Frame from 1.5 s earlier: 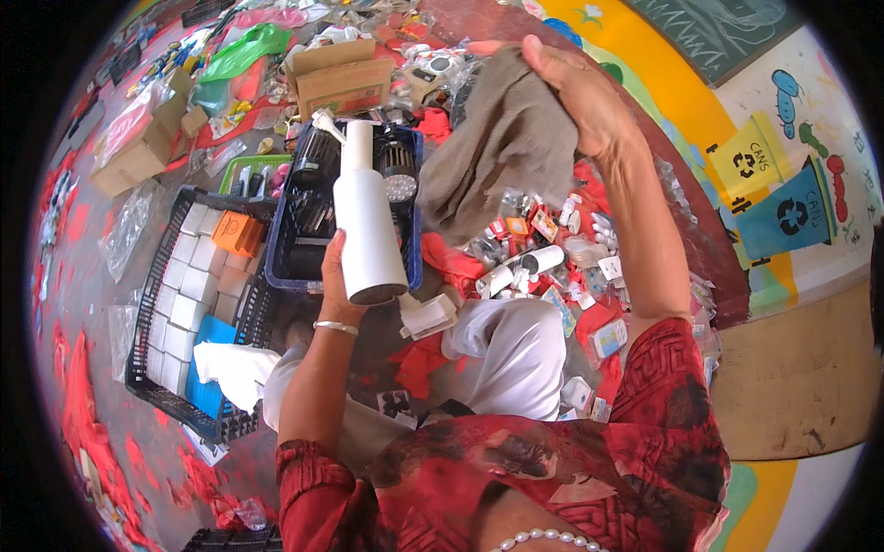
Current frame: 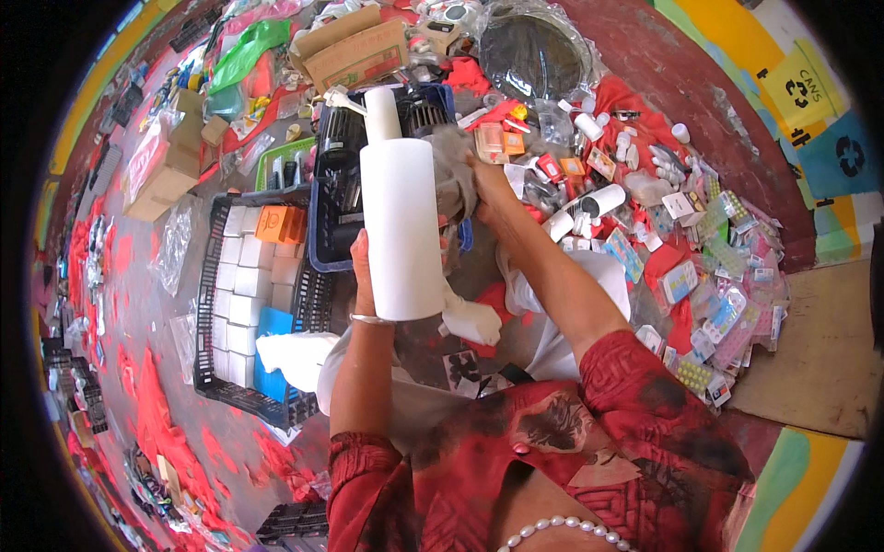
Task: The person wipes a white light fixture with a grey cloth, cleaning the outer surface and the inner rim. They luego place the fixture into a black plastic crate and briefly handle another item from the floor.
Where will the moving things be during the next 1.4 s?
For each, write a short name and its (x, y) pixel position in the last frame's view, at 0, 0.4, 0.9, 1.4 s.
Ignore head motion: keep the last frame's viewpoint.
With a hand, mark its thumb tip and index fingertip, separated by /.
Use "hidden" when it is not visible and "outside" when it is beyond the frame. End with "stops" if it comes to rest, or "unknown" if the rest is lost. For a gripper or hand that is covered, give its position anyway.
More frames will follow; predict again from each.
white cylindrical light fixture: (402, 229) (412, 220) (388, 195) (389, 190)
grey cloth: (453, 177) (468, 210) (407, 230) (408, 238)
left hand: (363, 222)/(420, 205) (375, 217)/(407, 204) (359, 222)/(397, 200) (386, 231)/(418, 208)
right hand: (463, 152)/(453, 154) (471, 204)/(450, 184) (417, 259)/(417, 231) (412, 270)/(412, 248)

